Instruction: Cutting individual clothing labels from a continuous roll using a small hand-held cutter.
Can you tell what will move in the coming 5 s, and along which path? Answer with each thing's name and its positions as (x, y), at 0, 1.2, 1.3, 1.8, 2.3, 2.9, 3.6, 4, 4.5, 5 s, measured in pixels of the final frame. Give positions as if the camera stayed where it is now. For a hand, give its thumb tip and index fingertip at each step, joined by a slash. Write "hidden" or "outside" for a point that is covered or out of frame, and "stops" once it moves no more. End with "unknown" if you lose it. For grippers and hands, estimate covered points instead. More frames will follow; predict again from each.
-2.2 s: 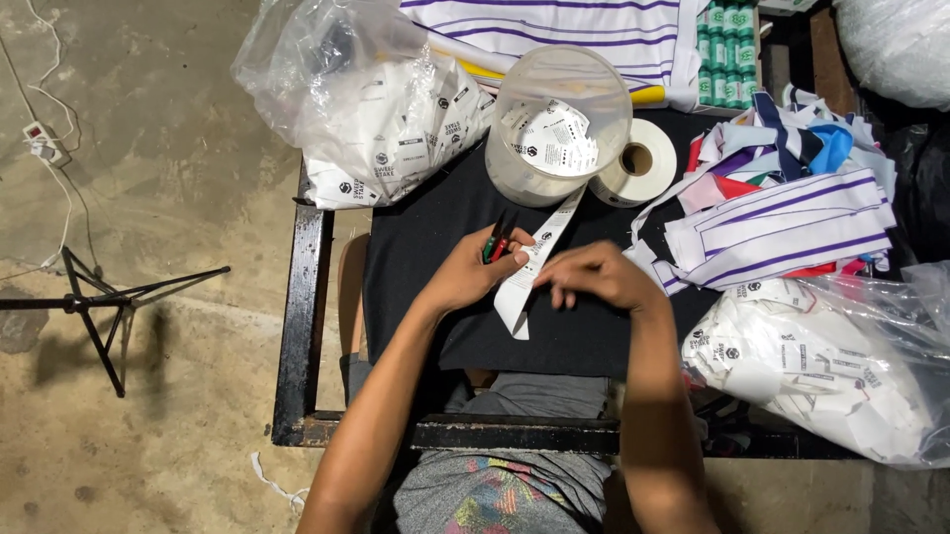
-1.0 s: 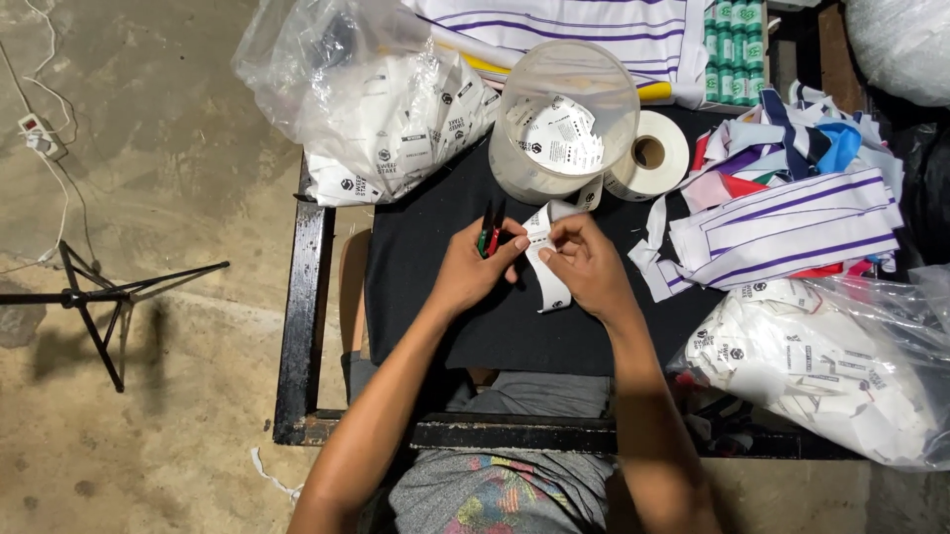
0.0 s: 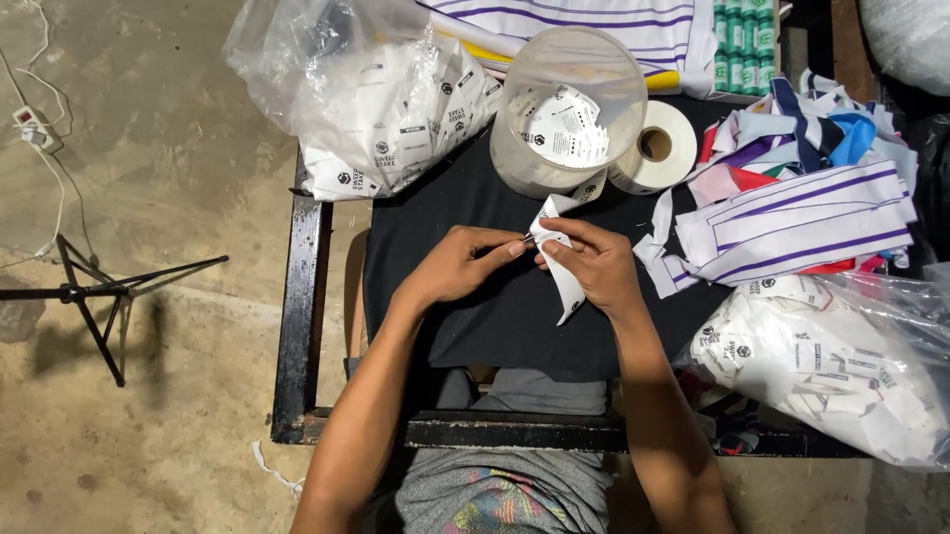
right hand: (540, 248)/(539, 223) (528, 252)/(524, 228) (527, 252)/(523, 226) (530, 258)/(527, 227) (531, 263)/(525, 231) stops

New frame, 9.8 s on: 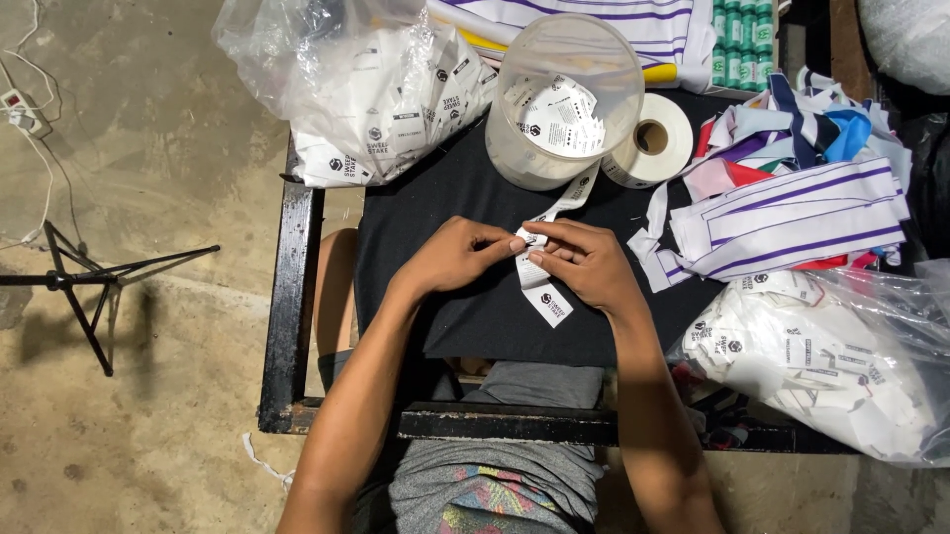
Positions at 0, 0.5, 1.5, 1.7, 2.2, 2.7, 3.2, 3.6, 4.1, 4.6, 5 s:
small red and green thread snips: (518, 242) (502, 222) (511, 243) (512, 253) (612, 253) (568, 258) (555, 256) (548, 254) stops
left hand: (516, 246)/(529, 250) (505, 216)/(507, 250) (527, 249)/(515, 255) (528, 257)/(533, 243) (513, 272)/(539, 254) (513, 260)/(523, 226) (523, 265)/(543, 236) (533, 253)/(543, 235) stops
right hand: (530, 260)/(525, 226) (537, 240)/(534, 209) (516, 237)/(523, 226) (528, 242)/(533, 239) (614, 210)/(612, 213) (564, 259)/(550, 247) (558, 260)/(546, 257) (555, 259)/(544, 253) (550, 255)/(542, 254) stops

